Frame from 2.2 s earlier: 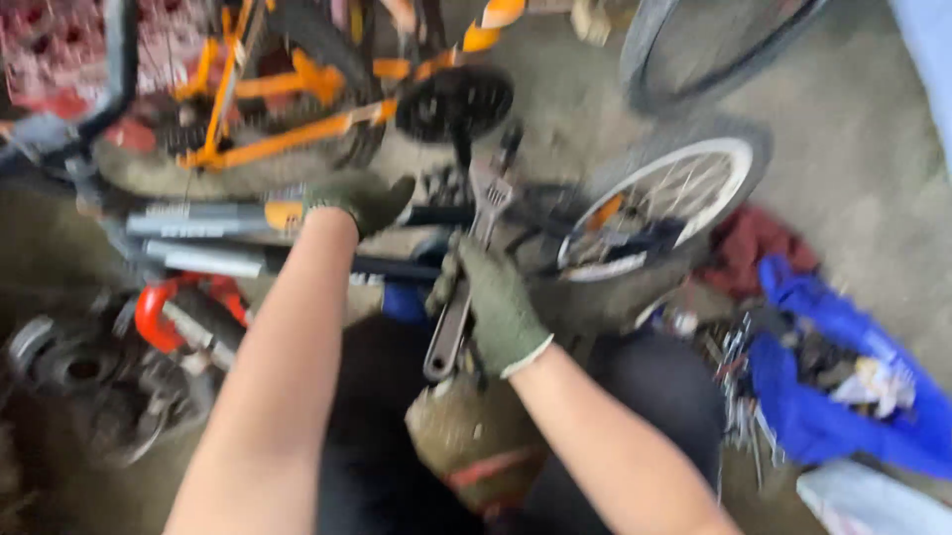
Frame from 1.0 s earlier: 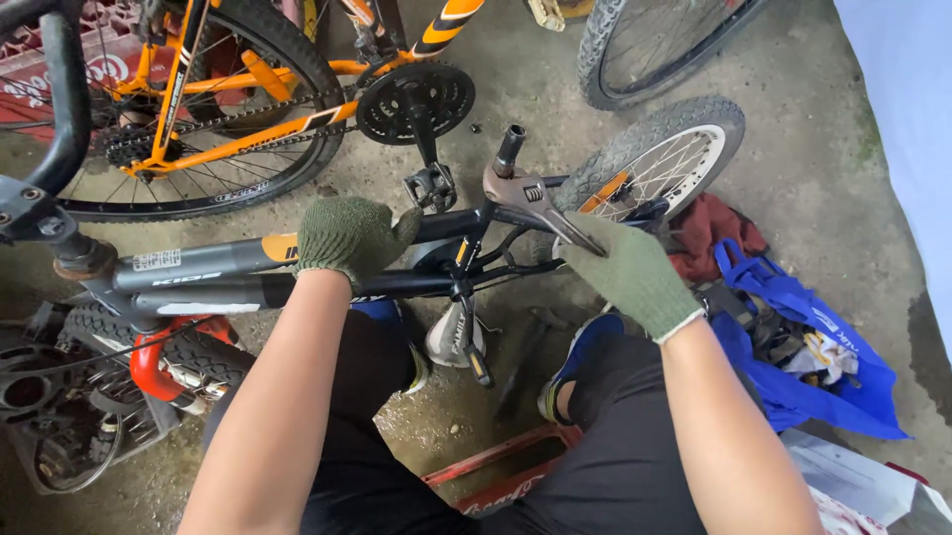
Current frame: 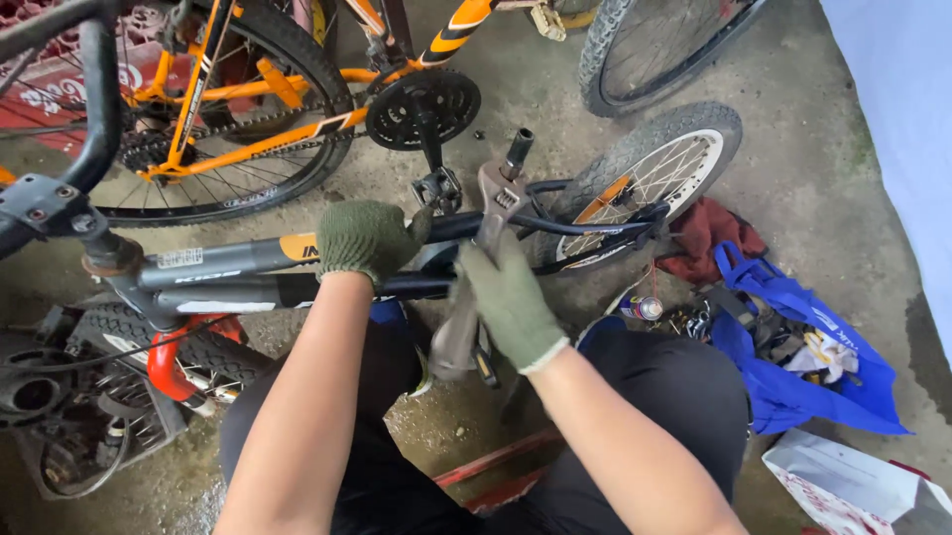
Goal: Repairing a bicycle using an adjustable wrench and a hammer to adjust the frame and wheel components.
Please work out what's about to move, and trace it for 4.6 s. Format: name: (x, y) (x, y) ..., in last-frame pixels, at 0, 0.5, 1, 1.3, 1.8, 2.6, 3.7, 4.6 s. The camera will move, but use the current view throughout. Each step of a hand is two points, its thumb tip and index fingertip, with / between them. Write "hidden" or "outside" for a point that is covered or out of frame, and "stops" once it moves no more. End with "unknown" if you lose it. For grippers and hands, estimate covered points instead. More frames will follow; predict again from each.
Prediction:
large adjustable wrench: (479, 260) (552, 252) (548, 249) (566, 254) (565, 254) (542, 266) (562, 247) (559, 246)
left hand: (417, 219)/(385, 237) (424, 212)/(387, 235) (428, 213)/(390, 236) (426, 214)/(386, 237) (423, 210)/(386, 237) (432, 209)/(389, 234) (433, 204)/(389, 234) (430, 202)/(389, 236)
right hand: (467, 250)/(472, 239) (529, 252)/(536, 225) (525, 243)/(527, 223) (552, 242)/(548, 216) (557, 240)/(550, 222) (518, 256)/(528, 231) (555, 281)/(572, 254) (549, 295)/(560, 248)

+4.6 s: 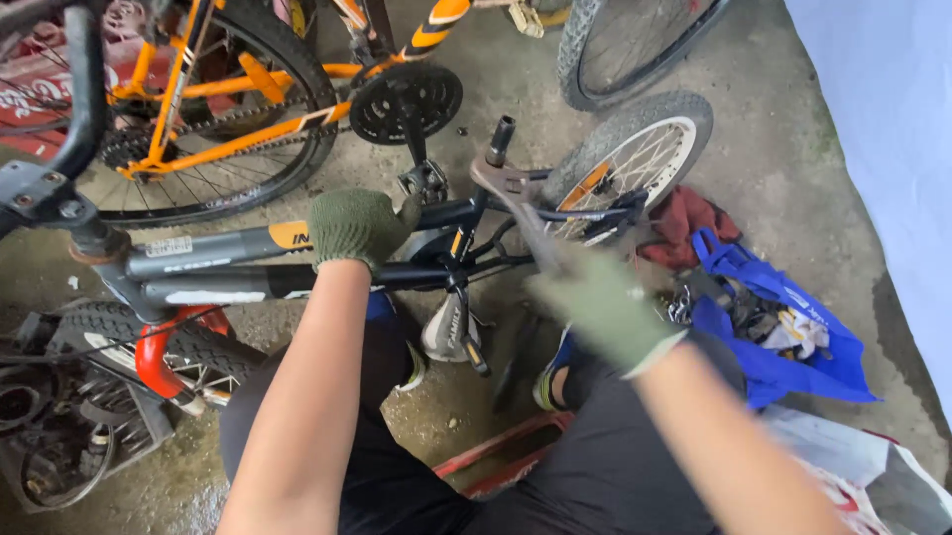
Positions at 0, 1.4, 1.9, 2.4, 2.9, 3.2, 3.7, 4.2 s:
large adjustable wrench: (538, 238) (498, 265) (562, 232) (525, 255) (496, 269) (494, 266) (491, 261) (453, 259)
black and grey kids' bicycle: (411, 245) (406, 250) (405, 247) (402, 247) (404, 247) (400, 249) (399, 245) (390, 251)
right hand: (530, 284)/(539, 240) (492, 332)/(493, 287) (611, 294)/(618, 255) (544, 323)/(553, 269) (487, 350)/(515, 305) (490, 320)/(509, 268) (486, 293)/(512, 250) (483, 128)/(475, 122)

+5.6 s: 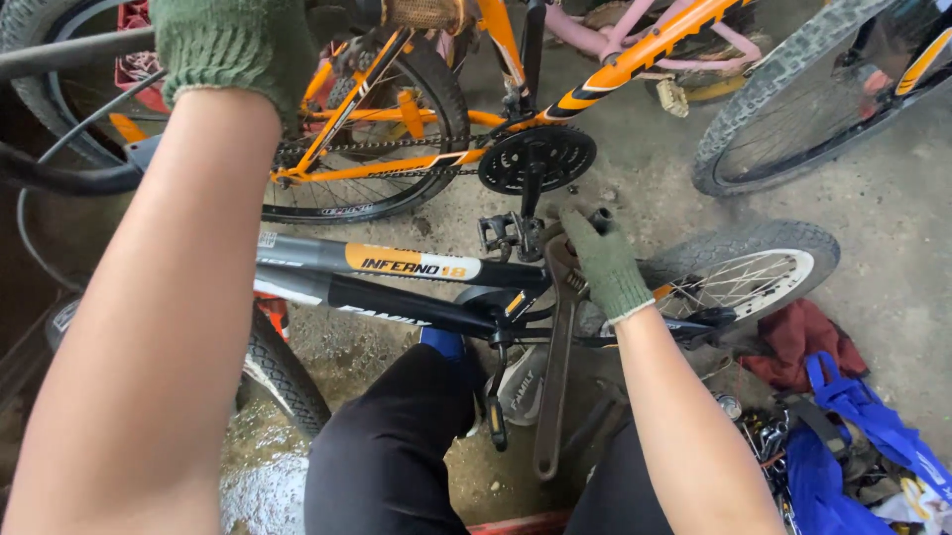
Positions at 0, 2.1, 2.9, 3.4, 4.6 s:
black and grey kids' bicycle: (464, 294) (419, 315) (444, 294) (456, 298) (433, 273)
left hand: (350, 57)/(319, 38) outside (353, 293)/(384, 296) (351, 276)/(385, 276) (333, 492)/(330, 453)
right hand: (569, 218)/(558, 217) (557, 218)/(550, 226) (543, 214)/(543, 213) (568, 231)/(561, 221) (582, 213)/(572, 216)

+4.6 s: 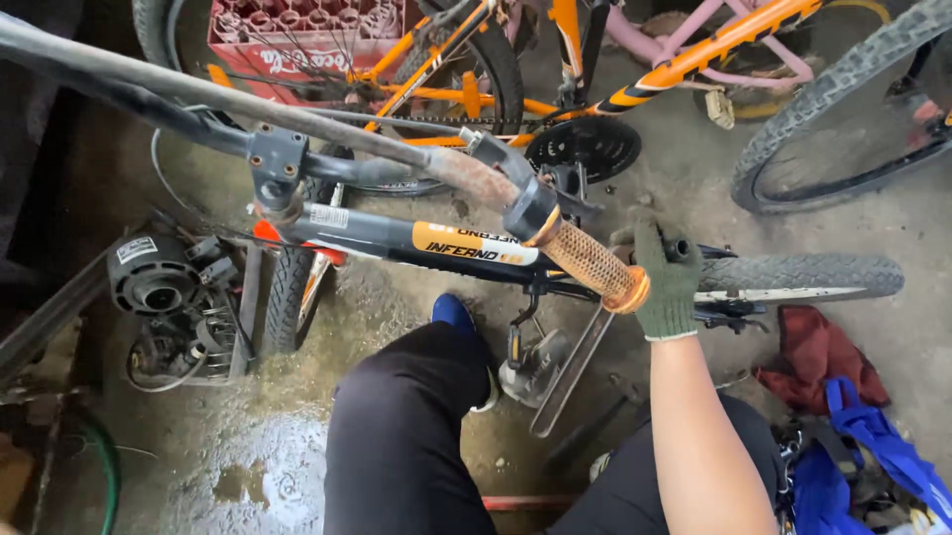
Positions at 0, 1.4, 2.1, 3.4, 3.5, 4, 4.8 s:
large adjustable wrench: (580, 354) (580, 354) (580, 354) (567, 295) (568, 298) (597, 300) (637, 314)
black and grey kids' bicycle: (498, 260) (498, 242) (492, 237) (490, 248) stops
right hand: (642, 224)/(632, 225) (633, 166)/(628, 166) (610, 158)/(606, 157) (633, 304)/(645, 279) (581, 344)/(607, 317) (580, 400)/(600, 329) (655, 414)/(631, 379)

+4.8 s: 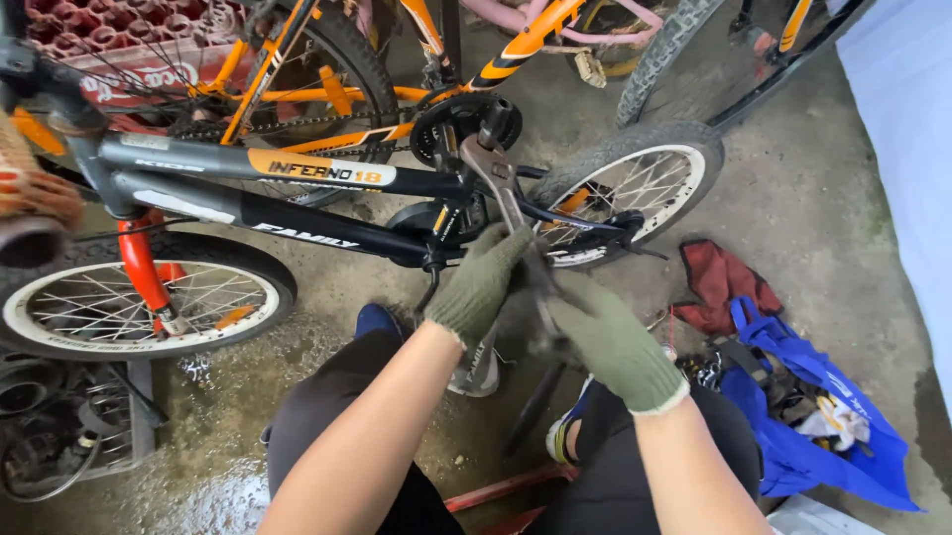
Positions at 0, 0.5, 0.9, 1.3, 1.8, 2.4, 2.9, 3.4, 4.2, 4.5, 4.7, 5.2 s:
large adjustable wrench: (524, 238) (487, 249) (490, 232) (492, 230) (512, 222) (499, 226) (505, 231) (522, 226) (557, 204) (488, 238) (547, 201) (520, 202)
black and grey kids' bicycle: (387, 208) (387, 208) (387, 208) (367, 208) (383, 187) (388, 201) (392, 201) (394, 200) (384, 206) (387, 206) (385, 199) (383, 198)
left hand: (530, 232)/(534, 223) (505, 221)/(495, 226) (504, 226)/(508, 218) (437, 183)/(454, 195) (465, 159)/(461, 135) (460, 169)/(454, 139) (463, 168)/(457, 139) (463, 169)/(455, 141) (453, 168)/(444, 142) (454, 165)/(445, 141) (454, 163)/(444, 139) (448, 160)/(439, 139)
right hand: (549, 310)/(526, 291) (493, 319)/(479, 298) (479, 298)/(474, 262) (488, 296)/(498, 261) (490, 296)/(502, 266) (489, 283)/(489, 277) (487, 288)/(498, 271) (519, 287)/(535, 265) (604, 244)/(601, 232) (475, 289)/(481, 288) (592, 256)/(588, 238) (543, 264)/(546, 239)

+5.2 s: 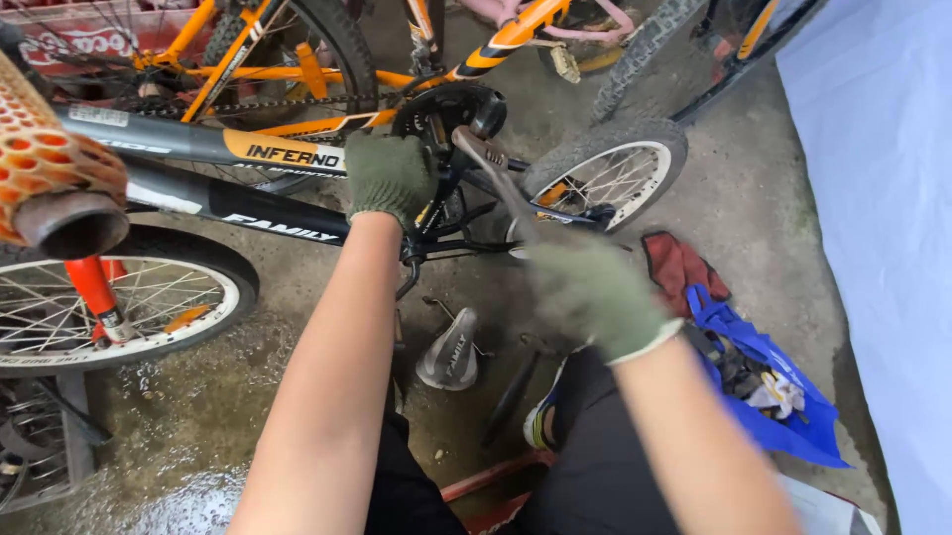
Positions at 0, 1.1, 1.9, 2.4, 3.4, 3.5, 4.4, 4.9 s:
large adjustable wrench: (515, 201) (511, 209) (508, 203) (541, 196) (527, 202) (547, 198) (508, 204) (493, 211)
right hand: (533, 261)/(533, 237) (536, 277)/(524, 240) (529, 278)/(530, 257) (571, 270)/(577, 241) (534, 282)/(549, 256) (570, 269)/(585, 239) (512, 272)/(522, 254) (497, 290)/(505, 267)

